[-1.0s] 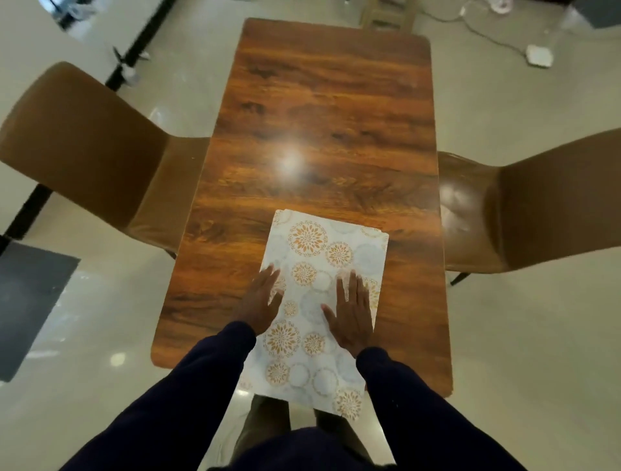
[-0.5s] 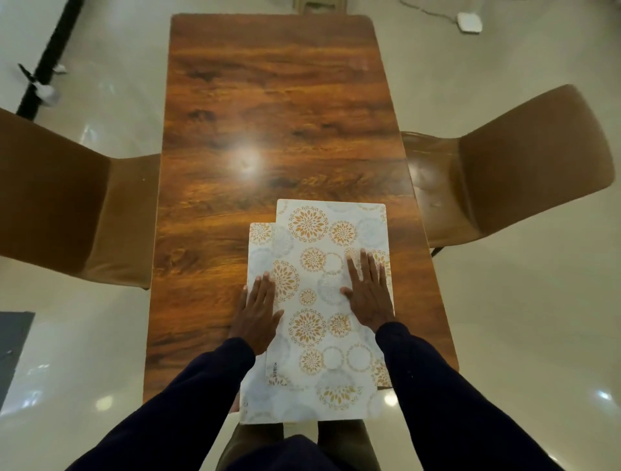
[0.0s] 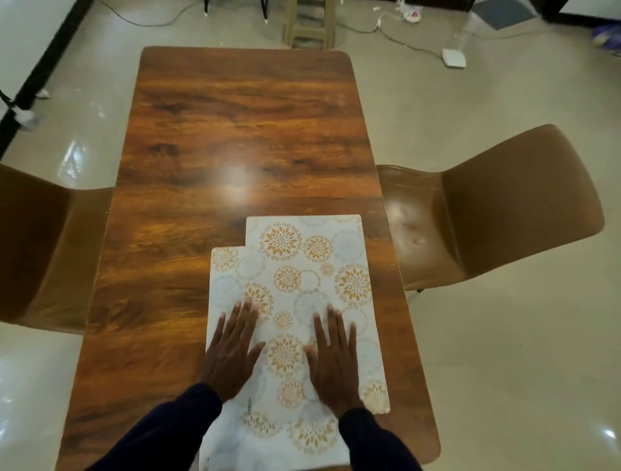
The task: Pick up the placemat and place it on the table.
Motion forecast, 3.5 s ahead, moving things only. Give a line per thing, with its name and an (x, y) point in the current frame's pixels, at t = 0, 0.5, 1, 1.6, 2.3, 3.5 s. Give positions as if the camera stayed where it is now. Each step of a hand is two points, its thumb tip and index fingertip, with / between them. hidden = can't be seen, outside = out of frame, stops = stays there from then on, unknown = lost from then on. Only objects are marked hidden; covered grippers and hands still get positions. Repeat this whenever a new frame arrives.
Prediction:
white placemat with gold floral circles: (312, 306) (319, 281) (314, 277) (294, 270) (291, 236) (319, 188)
white placemat with gold floral circles: (272, 354) (278, 330) (244, 370) stops
left hand: (262, 342)/(255, 309) (262, 312)/(252, 282) (216, 367)/(207, 334) (230, 335)/(223, 304) (276, 303)/(278, 280) (309, 248)/(303, 223)
right hand: (307, 342)/(320, 313) (317, 320)/(329, 291) (312, 314)/(324, 287) (325, 295)/(304, 264) (333, 254)/(333, 228) (343, 237)/(347, 215)

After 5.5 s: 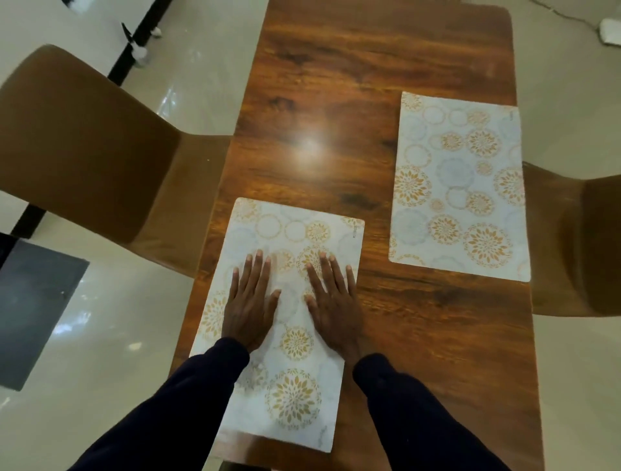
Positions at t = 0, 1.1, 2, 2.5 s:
white placemat with gold floral circles: (281, 313) (281, 256) (294, 171) (294, 165)
left hand: (271, 295)/(259, 265) (260, 253)/(274, 216) (244, 220)/(238, 194) (248, 216)/(241, 190)
right hand: (309, 289)/(314, 260) (291, 303)/(293, 271) (280, 212)/(295, 190) (283, 209)/(297, 186)

